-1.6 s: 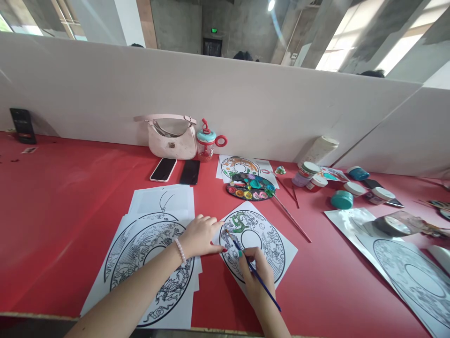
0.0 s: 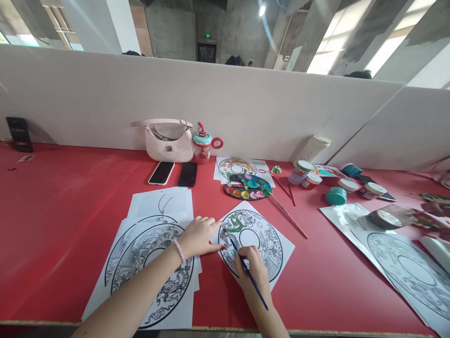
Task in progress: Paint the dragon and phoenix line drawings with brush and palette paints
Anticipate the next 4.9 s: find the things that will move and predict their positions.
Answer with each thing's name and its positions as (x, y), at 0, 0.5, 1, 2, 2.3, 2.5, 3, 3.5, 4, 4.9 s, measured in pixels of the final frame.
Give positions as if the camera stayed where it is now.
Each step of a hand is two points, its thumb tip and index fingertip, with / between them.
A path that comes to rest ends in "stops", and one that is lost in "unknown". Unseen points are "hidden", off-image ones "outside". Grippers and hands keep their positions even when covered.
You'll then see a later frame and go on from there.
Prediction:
blue paintbrush: (247, 269) (248, 269) (262, 267) (257, 262) (257, 262) (256, 264) (257, 263) (253, 259) stops
right hand: (239, 253)/(238, 261) (239, 252)/(240, 260) (249, 253)/(249, 257) (245, 252)/(246, 256) (245, 252)/(246, 256) (244, 254)/(244, 257) (245, 254)/(245, 257) (243, 248)/(243, 252) (242, 246)/(243, 250) (244, 246)/(244, 248)

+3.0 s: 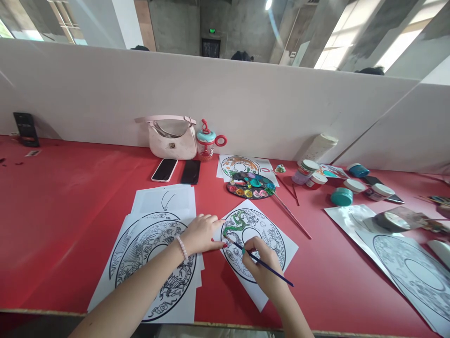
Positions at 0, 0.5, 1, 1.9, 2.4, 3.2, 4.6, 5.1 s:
blue paintbrush: (260, 262) (256, 257) (257, 254) (256, 255) (256, 254) (257, 255) (259, 260) (260, 260)
right hand: (247, 253)/(248, 255) (245, 247)/(246, 250) (245, 244)/(245, 248) (246, 244)/(247, 247) (246, 243)/(247, 247) (249, 243)/(250, 249) (251, 247)/(252, 252) (250, 247)/(251, 252)

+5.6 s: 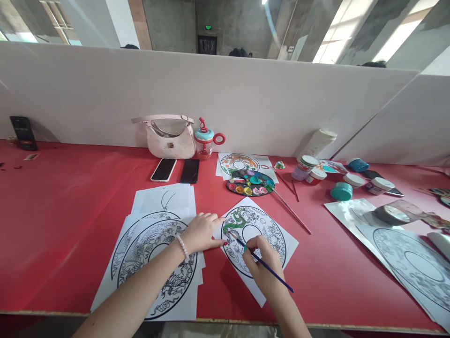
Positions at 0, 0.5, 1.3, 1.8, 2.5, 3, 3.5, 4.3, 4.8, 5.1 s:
blue paintbrush: (261, 262) (258, 262) (267, 252) (264, 226) (260, 230) (259, 232) (259, 232) (259, 233) (259, 236) (259, 237)
dragon and phoenix drawing sheet with green paint: (252, 238) (252, 238) (252, 240) (246, 253) stops
left hand: (227, 243)/(225, 219) (227, 243)/(225, 219) (226, 244)/(226, 220) (218, 235)/(227, 218) (218, 232)/(228, 220) unknown
right hand: (249, 248)/(250, 253) (247, 248)/(249, 254) (253, 243)/(251, 241) (249, 219)/(255, 229) (246, 222)/(256, 230) (246, 224)/(255, 232) (246, 224)/(255, 233) (245, 225)/(255, 233) stops

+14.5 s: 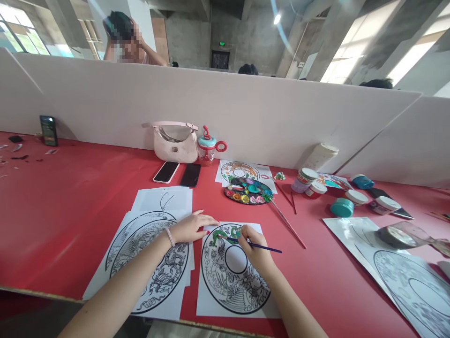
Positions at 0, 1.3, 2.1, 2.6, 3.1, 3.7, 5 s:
blue paintbrush: (250, 244) (252, 244) (253, 245) (254, 245) (278, 214) (276, 209) (281, 210)
right hand: (239, 233)/(247, 243) (244, 234)/(253, 243) (243, 235)/(252, 244) (243, 236)/(254, 245) (279, 214)/(270, 210) (277, 212)/(273, 209) (286, 212)/(282, 208)

